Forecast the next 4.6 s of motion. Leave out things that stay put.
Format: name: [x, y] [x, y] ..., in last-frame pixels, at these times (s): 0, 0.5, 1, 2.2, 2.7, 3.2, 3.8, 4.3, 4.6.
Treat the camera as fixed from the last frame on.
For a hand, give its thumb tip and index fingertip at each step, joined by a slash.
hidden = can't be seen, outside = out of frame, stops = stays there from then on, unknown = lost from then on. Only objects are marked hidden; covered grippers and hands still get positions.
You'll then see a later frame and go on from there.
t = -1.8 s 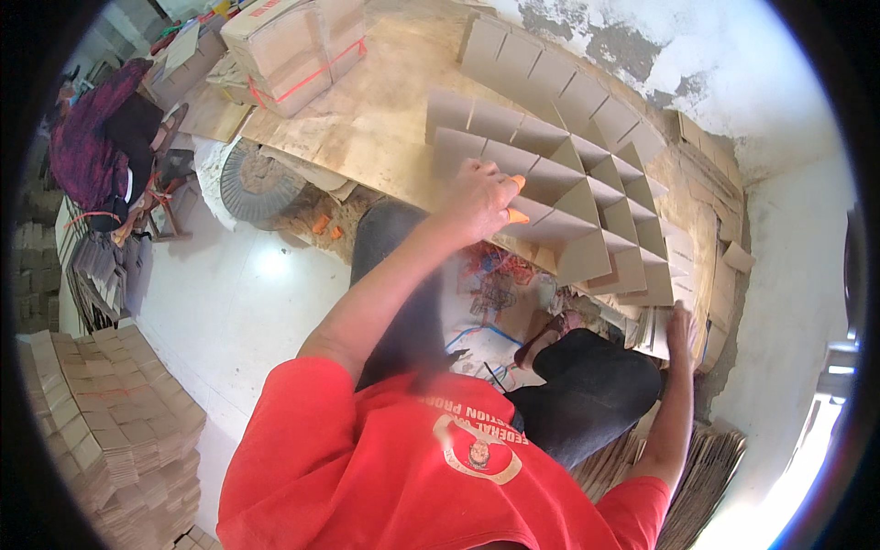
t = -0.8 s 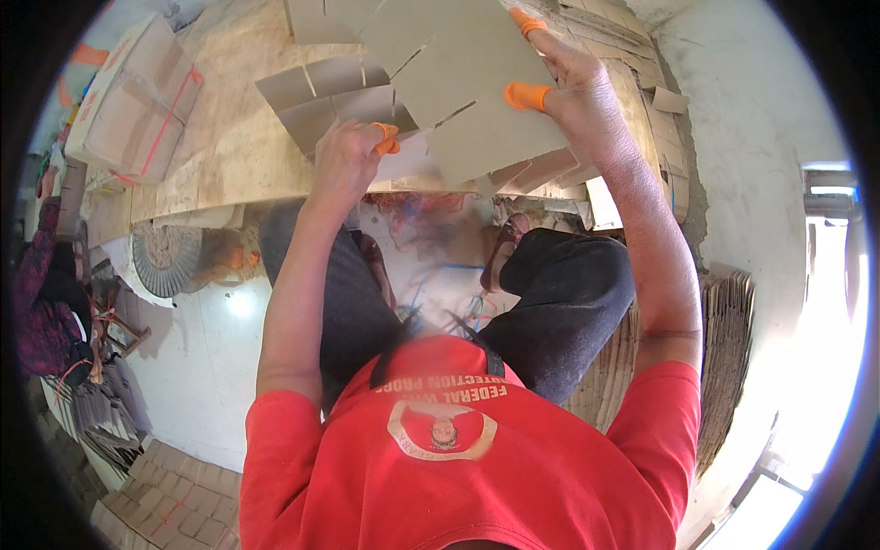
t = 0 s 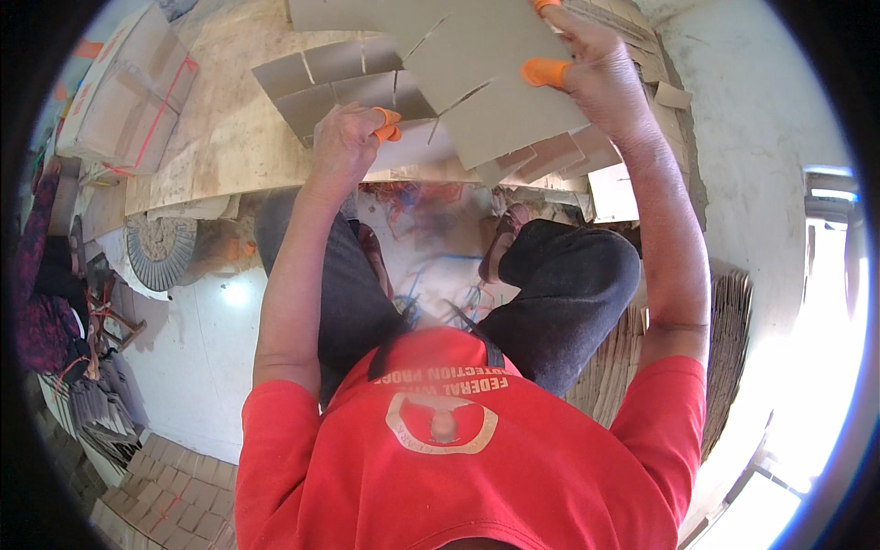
cardboard partition grid: [360, 99] [452, 94] [502, 105] [361, 130] [454, 96] [453, 93] [522, 136] [759, 369] [687, 398]
short slotted cardboard sheet: [478, 69] [425, 109] [440, 127] hidden hidden hidden hidden hidden hidden
short slotted cardboard sheet: hidden [621, 144] [621, 144] [397, 66] [371, 97] [354, 112] hidden hidden hidden
left hand: [386, 129]/[394, 120] [391, 129]/[398, 121] [407, 149]/[432, 96] [352, 145]/[352, 130] [357, 143]/[360, 130] [358, 142]/[359, 119] [343, 93]/[343, 77] [563, 188]/[605, 147] [505, 174]/[535, 143]
right hand: [530, 55]/outside [458, 147]/[432, 92] [618, 153]/[651, 141] [474, 66]/[469, 27] [419, 102]/[409, 76] [412, 161]/[407, 143] [431, 131]/[428, 96] [676, 323]/[696, 297] [670, 421]/[680, 411]

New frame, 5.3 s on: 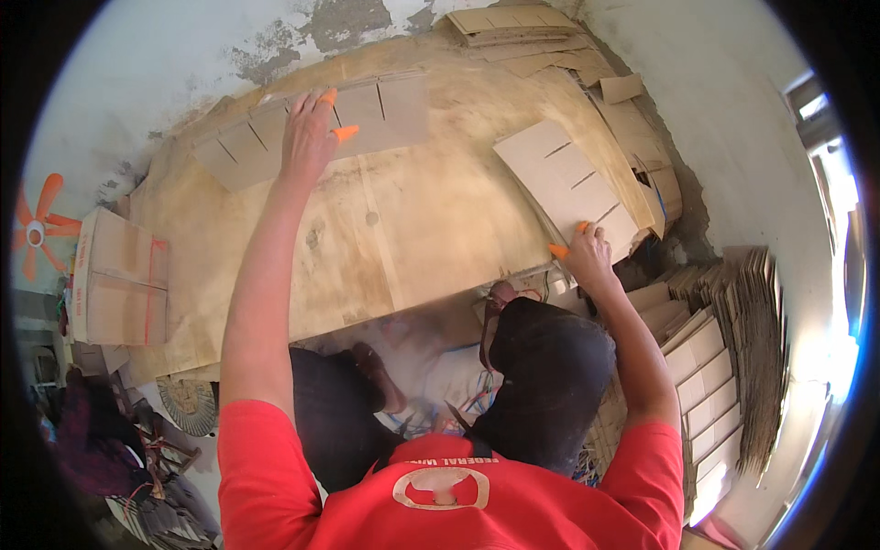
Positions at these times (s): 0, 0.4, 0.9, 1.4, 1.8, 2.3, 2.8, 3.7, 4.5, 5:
short slotted cardboard sheet: [564, 186] [561, 181] [575, 146] [484, 96] [437, 96] [430, 108] [434, 109] [423, 89] [421, 90] [427, 98]
long slotted cardboard strip: [309, 126] [313, 127] [312, 134] [311, 141] [309, 156] [318, 203] [320, 206] [375, 245] [373, 254] [379, 244]
long slotted cardboard strip: hidden hidden hidden hidden [284, 129] [284, 129] [284, 129] [297, 129] [292, 156] [306, 199]
left hand: [346, 126]/[332, 100] [345, 101]/[343, 81] [343, 99]/[340, 99] [350, 109]/[359, 93] [356, 130]/[363, 124] [395, 153]/[399, 152] [396, 157]/[406, 154] [354, 106]/[344, 81] [352, 111]/[358, 108] [407, 142]/[396, 130]
right hand: [551, 248]/[582, 228] [554, 252]/[580, 233] [599, 209]/[602, 191] [526, 119]/[543, 72] [478, 111]/[494, 58] [463, 129]/[477, 71] [460, 149]/[470, 79] [478, 163]/[478, 93] [489, 172]/[474, 104] [489, 186]/[474, 122]

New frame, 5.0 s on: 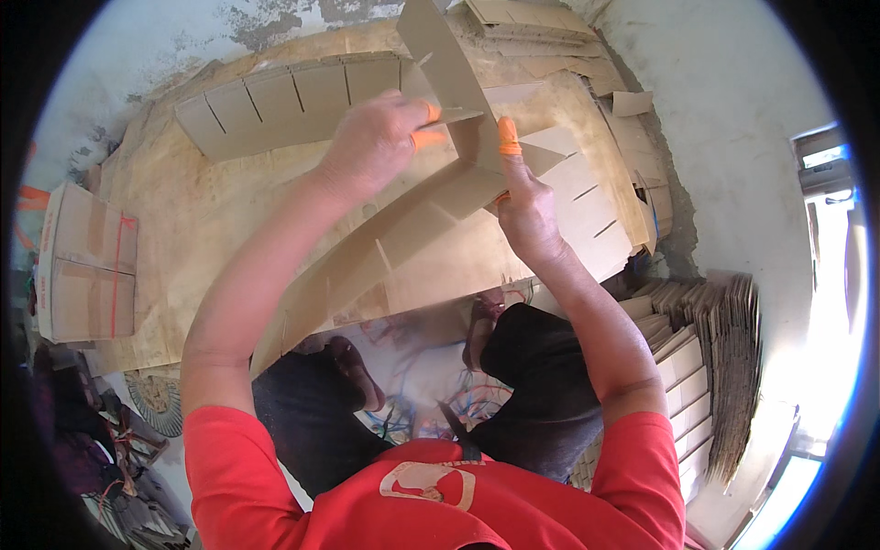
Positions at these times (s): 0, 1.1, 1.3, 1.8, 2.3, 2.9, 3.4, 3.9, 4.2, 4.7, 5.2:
short slotted cardboard sheet: [457, 89] [459, 91] [463, 88] [470, 110] [459, 115] [459, 127] [453, 156] [499, 195] [498, 199] [495, 197] [487, 191]
long slotted cardboard strip: [385, 247] [396, 273] [403, 274] [410, 297] [408, 300] [410, 297] [396, 285] [413, 265] [407, 254] [406, 263] [397, 272]
long slotted cardboard strip: [323, 199] [362, 198] [369, 202] [381, 239] [392, 234] [392, 237] [374, 237] [386, 209] [377, 203] [361, 218] [361, 218]
long slotted cardboard strip: [289, 103] [283, 116] [287, 116] [299, 161] [299, 182] [325, 181] [346, 191] [409, 195] [401, 201] [362, 268] [362, 268]
short slotted cardboard sheet: [584, 199] [584, 199] [584, 199] [584, 199] [584, 199] [584, 199] [584, 199] [574, 195] [572, 199] [577, 175] [606, 200]
left hand: [432, 136]/[420, 120] [364, 65]/[374, 52] [375, 69]/[382, 63] [387, 105]/[392, 102] [389, 114]/[391, 110] [396, 132]/[393, 130] [408, 151]/[376, 137] [335, 303]/[322, 287] [326, 283]/[312, 272] [364, 291]/[344, 257] [385, 267]/[385, 248]
right hand: [506, 194]/[506, 126] [520, 204]/[512, 139] [528, 211]/[521, 144] [543, 243]/[534, 173] [542, 246]/[535, 175] [537, 240]/[533, 172] [521, 224]/[505, 203] [561, 249]/[589, 226] [553, 269]/[563, 257] [596, 235]/[601, 226] [670, 184]/[680, 125]

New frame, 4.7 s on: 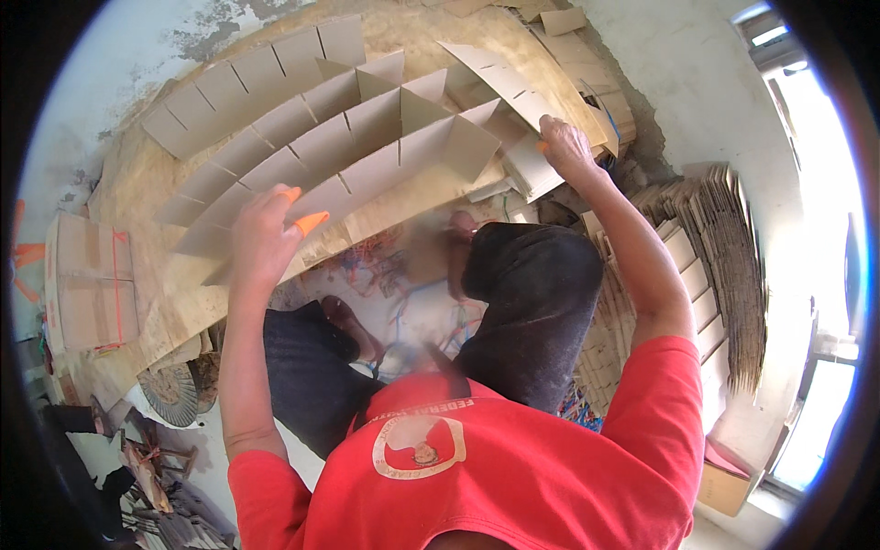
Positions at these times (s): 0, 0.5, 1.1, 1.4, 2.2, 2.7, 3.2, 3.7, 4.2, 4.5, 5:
long slotted cardboard strip: [351, 186] [343, 195] [339, 196] [338, 197] [338, 197] [338, 197] [318, 213] [315, 214] [328, 201] [339, 200] [325, 212]
long slotted cardboard strip: [278, 126] [278, 126] [278, 126] [229, 162] [240, 165] stops
short slotted cardboard sheet: [509, 85] [481, 61] [387, 87] [384, 88] [375, 138] [375, 138] hidden hidden hidden hidden hidden
short slotted cardboard sheet: hidden [535, 157] [535, 157] [535, 157] [535, 157] [537, 71] [315, 126] [305, 137] [318, 156] [321, 166] hidden
left hand: [318, 217]/[295, 191] [332, 193]/[330, 177] [331, 185]/[334, 176] [295, 127]/[289, 117] [254, 130]/[255, 106] [276, 204]/[258, 176] [302, 214]/[307, 197] [308, 207]/[311, 194] [310, 204]/[308, 193] [315, 205]/[307, 187] [309, 220]/[285, 194]
right hand: [546, 140]/[550, 131] [552, 38]/outside [453, 78]/[435, 30] [452, 79]/[431, 44] [504, 129]/[524, 97] [567, 119]/[567, 115] [433, 86]/[409, 51] [388, 109]/[363, 85] [361, 162]/[342, 140] [399, 171]/[394, 153] [517, 173]/[535, 154]

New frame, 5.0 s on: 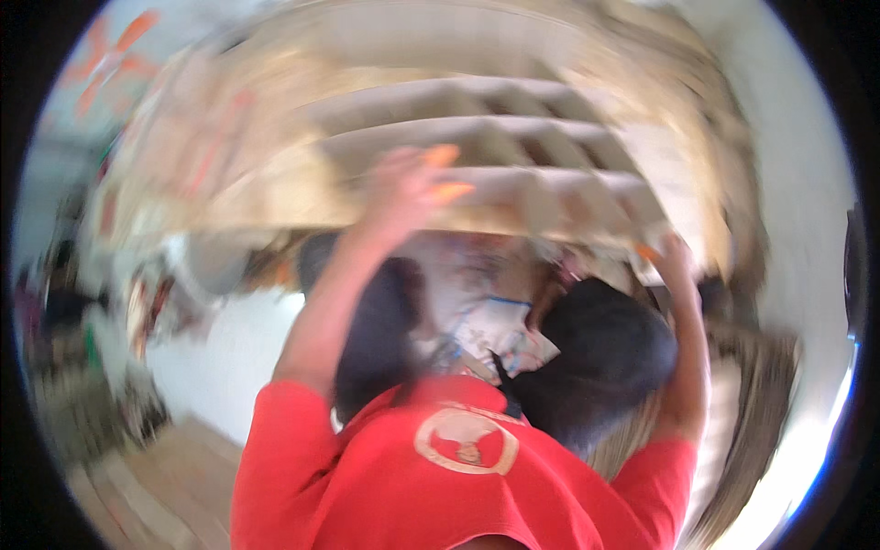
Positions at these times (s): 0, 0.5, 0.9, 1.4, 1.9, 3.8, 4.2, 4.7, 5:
long slotted cardboard strip: [481, 190] [460, 195] [470, 187] [449, 190] [448, 190] [473, 181] stops
short slotted cardboard sheet: [667, 206] [648, 200] [679, 98] [426, 123] [427, 138] [442, 161] stops
short slotted cardboard sheet: hidden hidden [620, 266] [620, 266] [620, 266] [620, 266] [682, 201] [686, 192] [710, 185]
left hand: [461, 189]/[453, 152] [442, 192]/[422, 154] [432, 190]/[424, 171] [417, 187]/[418, 171] [409, 185]/[415, 175] [358, 126]/[357, 105] [355, 187]/[345, 157] [368, 190]/[358, 164] [358, 198]/[338, 169]
right hand: [638, 246]/[659, 237] [673, 246]/[677, 233] [752, 175]/[780, 137] [616, 149]/[614, 65] [532, 143]/[525, 62] [539, 168]/[530, 130] [642, 248]/[677, 243] [672, 246]/[674, 246] [681, 236]/[694, 247]

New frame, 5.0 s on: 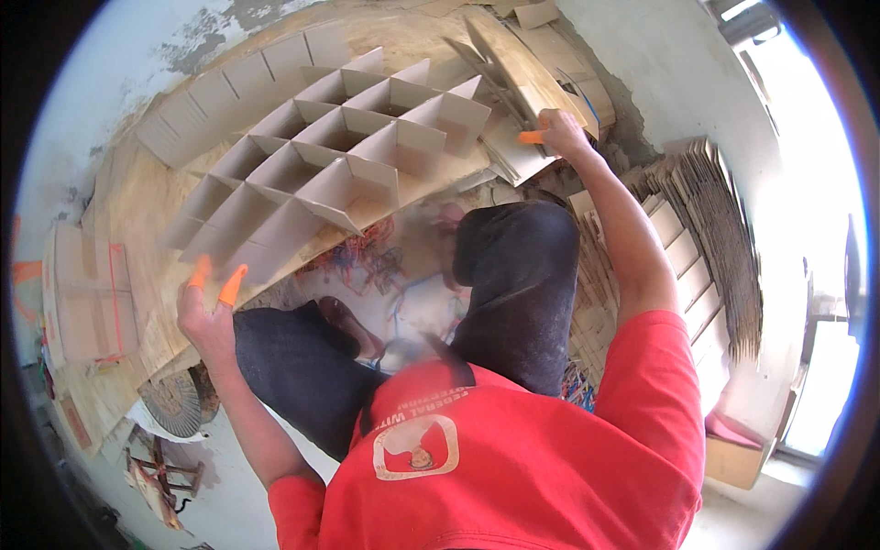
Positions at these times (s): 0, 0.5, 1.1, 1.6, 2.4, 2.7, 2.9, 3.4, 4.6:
long slotted cardboard strip: [330, 188] [330, 188] [296, 242] [295, 246] [296, 245] hidden hidden hidden hidden
short slotted cardboard sheet: [523, 69] [493, 4] [147, 274] [141, 279] [164, 272] [161, 274] [196, 270] hidden hidden
cardboard partition grid: hidden hidden hidden hidden hidden [302, 155] [284, 182] [286, 182] [702, 81]
left hand: [233, 273]/[205, 260] [234, 288]/[203, 272] [244, 269]/[241, 264] [244, 265]/[242, 258] [248, 259]/[245, 246] [255, 253]/[249, 246] [258, 249]/[251, 240] [260, 220]/[223, 178] unknown
right hand: [530, 128]/[548, 128] [525, 9]/outside [260, 176]/[241, 138] [252, 185]/[226, 150] [270, 210]/[241, 199] [288, 207]/[233, 179] [306, 233]/[270, 222] [318, 145]/[311, 100] [738, 127]/[737, 118]

